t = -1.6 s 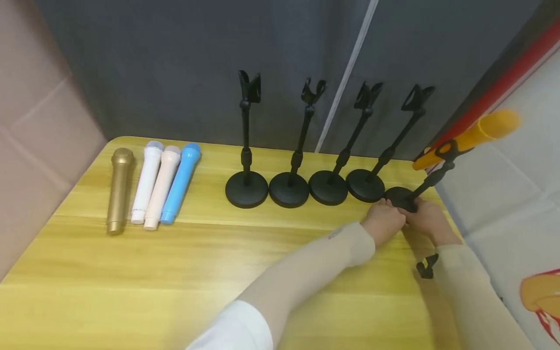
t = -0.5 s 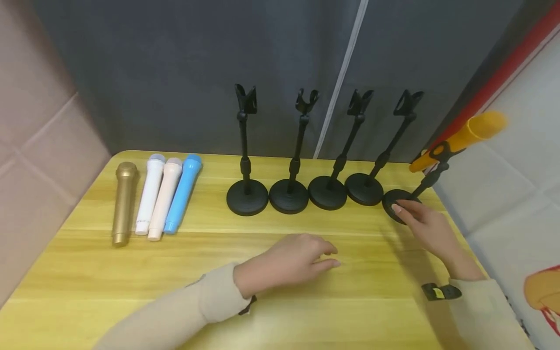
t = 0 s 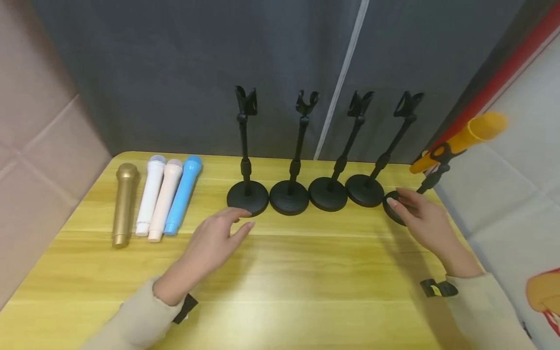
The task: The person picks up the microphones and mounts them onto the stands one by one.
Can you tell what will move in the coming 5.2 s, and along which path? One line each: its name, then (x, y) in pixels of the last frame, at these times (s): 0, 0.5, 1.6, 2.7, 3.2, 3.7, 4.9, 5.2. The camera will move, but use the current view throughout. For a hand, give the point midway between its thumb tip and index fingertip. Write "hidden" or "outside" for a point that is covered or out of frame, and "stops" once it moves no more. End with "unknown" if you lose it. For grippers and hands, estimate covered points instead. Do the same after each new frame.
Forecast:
blue microphone: (183, 193) (183, 193) (183, 193) (187, 179) (189, 177) (185, 177) (192, 140) (209, 142)
black microphone stand: (383, 160) (383, 160) (383, 160) (383, 160) (385, 158) (387, 164) (384, 193) (371, 200)
left hand: (252, 221) (199, 191) (193, 183) (182, 187) (183, 189) (184, 185) (198, 138) (218, 140)
right hand: (396, 195) (396, 178) (396, 161) (388, 149) (376, 157) (379, 162) (371, 193) (357, 201)

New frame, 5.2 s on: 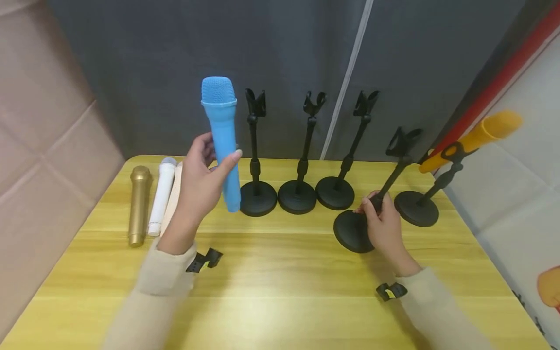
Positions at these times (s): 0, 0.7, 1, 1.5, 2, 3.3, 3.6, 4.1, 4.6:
blue microphone: (225, 141) (263, 136) (269, 135) (273, 131) (283, 128) (291, 128) (294, 131) (297, 131) (305, 131)
black microphone stand: (379, 197) (331, 204) (318, 207) (311, 205) (304, 206) stops
left hand: (229, 141) (270, 140) (275, 141) (278, 136) (285, 132) (291, 129) (293, 130) (303, 135) (308, 139)
right hand: (365, 199) (317, 208) (305, 211) (302, 196) (295, 203) (292, 209) stops

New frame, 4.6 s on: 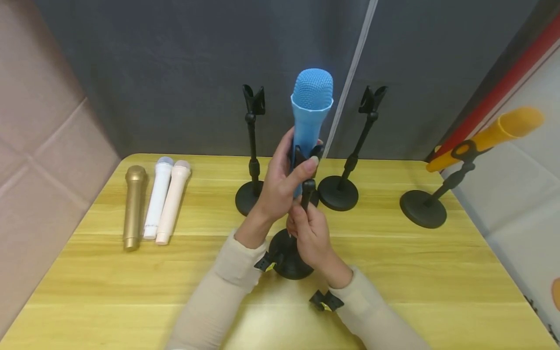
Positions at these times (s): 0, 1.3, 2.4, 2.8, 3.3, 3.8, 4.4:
blue microphone: (307, 131) (305, 132) (311, 139) (317, 138) stops
left hand: (311, 140) (309, 142) (314, 146) (317, 149) (321, 149) (318, 149) (301, 162)
right hand: (292, 215) (291, 216) (293, 217) (294, 219) (294, 223) (285, 223) (280, 232)

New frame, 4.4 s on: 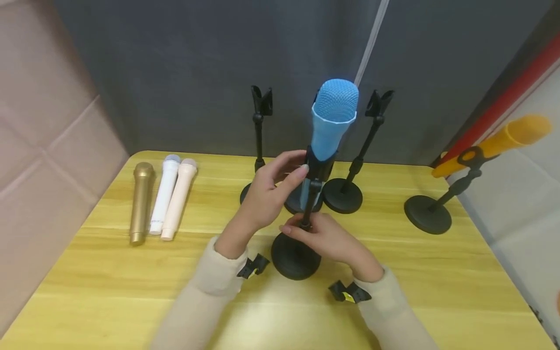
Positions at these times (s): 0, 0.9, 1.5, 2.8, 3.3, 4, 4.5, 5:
left hand: (307, 163) (299, 204) (313, 228) (313, 235) stops
right hand: (284, 232) (289, 241) (284, 246) (293, 255) stops

